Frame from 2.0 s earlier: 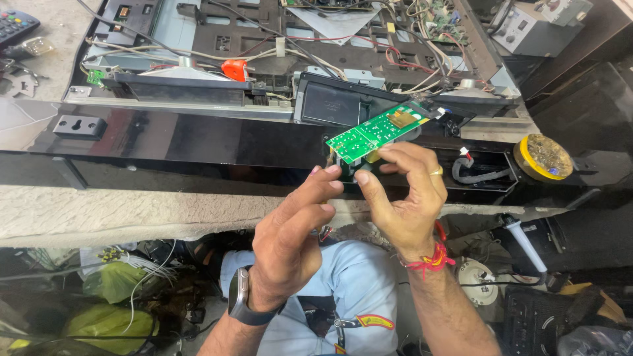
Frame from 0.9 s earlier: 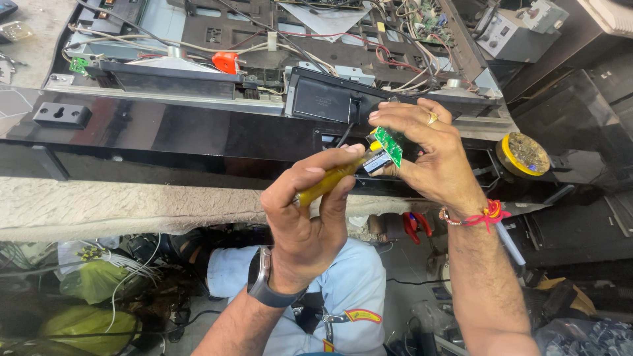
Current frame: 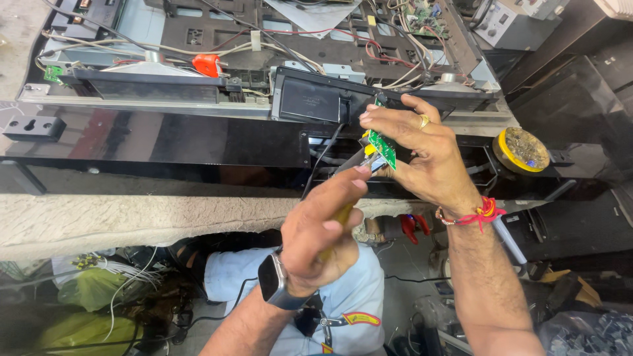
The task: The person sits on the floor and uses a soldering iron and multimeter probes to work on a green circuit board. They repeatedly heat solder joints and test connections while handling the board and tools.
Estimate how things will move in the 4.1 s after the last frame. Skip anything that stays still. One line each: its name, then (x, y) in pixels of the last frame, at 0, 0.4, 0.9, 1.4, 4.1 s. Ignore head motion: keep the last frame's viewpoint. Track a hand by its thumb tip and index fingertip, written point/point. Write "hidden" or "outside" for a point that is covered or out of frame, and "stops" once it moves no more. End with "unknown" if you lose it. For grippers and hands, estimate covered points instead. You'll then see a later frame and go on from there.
green circuit board: (382, 141) (379, 137) (367, 138) (369, 136) hidden
yellow tester screwdriver: (341, 215) (326, 216) (293, 206) (285, 202) hidden
left hand: (359, 205)/(335, 219) (348, 206)/(314, 217) (318, 186)/(301, 181) (306, 192)/(289, 177) unknown
right hand: (364, 169)/(364, 125) (362, 170)/(360, 118) (352, 173)/(340, 132) (361, 179)/(344, 138) (371, 321)/(379, 315)

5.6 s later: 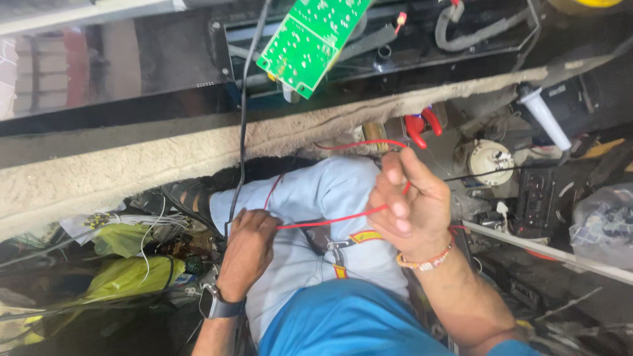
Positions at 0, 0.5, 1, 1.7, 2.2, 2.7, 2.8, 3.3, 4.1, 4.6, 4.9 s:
green circuit board: (326, 20) (326, 20) (326, 20) (326, 20) outside outside outside (353, 9) outside outside (336, 14)
multimeter probe with red lead: (396, 203) (251, 296) (322, 216) (186, 228) (186, 112) (211, 61) (206, 63) (212, 69) (201, 59) (180, 48) (196, 64)
left hand: (277, 235)/(281, 221) (271, 295)/(277, 293) (360, 286)/(364, 266) (208, 222)/(182, 199) (218, 106)/(171, 75) (238, 58)/(229, 30) (229, 57)/(208, 28) (235, 41)/(221, 51) (247, 30)/(228, 31) (212, 11)/(224, 4) (225, 39)/(227, 36)
right hand: (409, 156)/(392, 183) (390, 273)/(393, 240) (330, 203)/(330, 192) (309, 123)/(264, 18) (344, 31)/outside (348, 40)/outside (349, 42)/outside (350, 66)/outside (338, 36)/outside (331, 25)/outside (332, 64)/outside

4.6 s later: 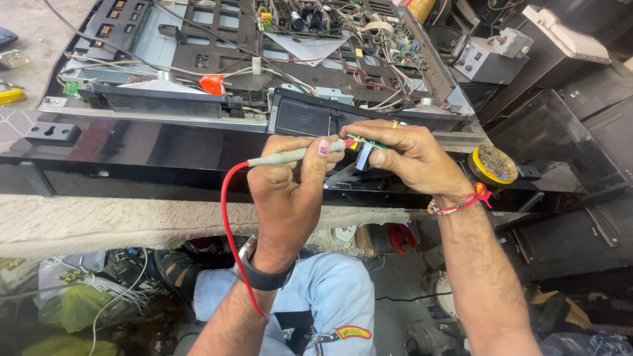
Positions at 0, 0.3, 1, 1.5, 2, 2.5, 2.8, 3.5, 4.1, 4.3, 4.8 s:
green circuit board: (366, 144) (366, 156) (371, 156) stops
multimeter probe with red lead: (299, 154) (295, 163) (297, 215) (294, 214) (274, 218) (288, 216) (293, 216) stops
soldering iron with pale blue handle: (480, 240) (480, 240) (480, 240) (486, 244) outside (589, 191) (520, 262) (449, 260) stops
left hand: (324, 143)/(328, 141) (318, 155)/(316, 154) (320, 208)/(314, 201) (316, 206)/(309, 199) (300, 209)/(291, 205) (312, 210)/(302, 203) (316, 206)/(312, 203) (322, 206)/(311, 203) stops
right hand: (369, 160)/(351, 133) (364, 179)/(348, 143) (368, 226)/(394, 178) (519, 257)/(481, 247) outside (601, 216)/(597, 223) (538, 272)/(536, 270) (454, 271)/(461, 259) stops

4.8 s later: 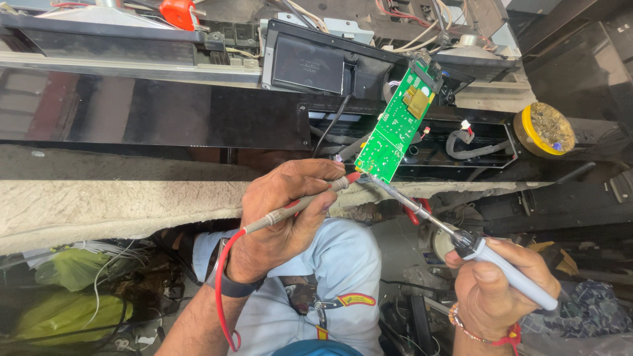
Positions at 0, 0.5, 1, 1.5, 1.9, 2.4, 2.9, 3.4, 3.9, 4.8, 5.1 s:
soldering iron with pale blue handle: (480, 250) (478, 249) (491, 242) (494, 243) (487, 240) (485, 242) (457, 267) (459, 267) (459, 271) (453, 276) (453, 277)
right hand: (490, 263)/(488, 248) (491, 263)/(489, 247) (509, 255)/(497, 239) (512, 255)/(500, 241) (506, 255)/(495, 241) (499, 260)/(494, 241) (465, 283)/(471, 270) (469, 285)/(473, 270) (469, 289)/(472, 273) (473, 289)/(475, 274) (464, 301)/(469, 290)

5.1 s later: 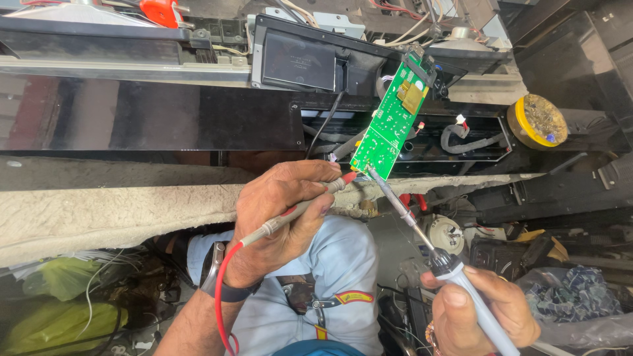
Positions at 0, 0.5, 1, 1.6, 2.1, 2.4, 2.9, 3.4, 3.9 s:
soldering iron with pale blue handle: (451, 272) (450, 272) (448, 275) (449, 273) (450, 276) (449, 280) (450, 281) (452, 282) (437, 289)
right hand: (462, 295)/(467, 283) (464, 292)/(469, 277) (454, 280)/(427, 282) (454, 270)/(427, 273) (455, 291)/(472, 270) (451, 300)/(467, 286) (461, 300)/(469, 283) (454, 296)/(450, 283) (433, 306)/(454, 295)

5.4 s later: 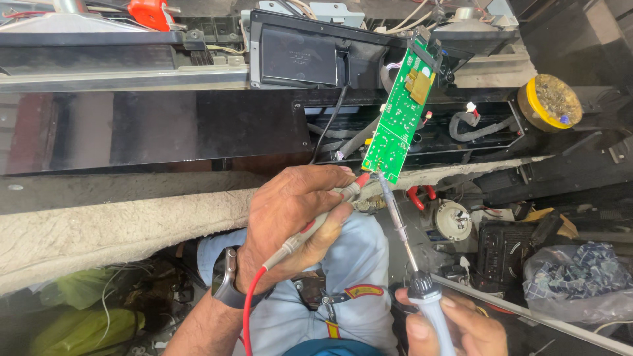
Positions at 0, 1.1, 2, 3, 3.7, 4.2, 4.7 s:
soldering iron with pale blue handle: (427, 300) (446, 294) (455, 295) (459, 300) (458, 294) (456, 291) (459, 288)
right hand: (417, 318)/(432, 301) (440, 311)/(434, 299) (450, 308)/(444, 296) (470, 318)/(454, 302) (460, 312)/(450, 297) (453, 305)/(447, 293) (463, 305)/(455, 293)

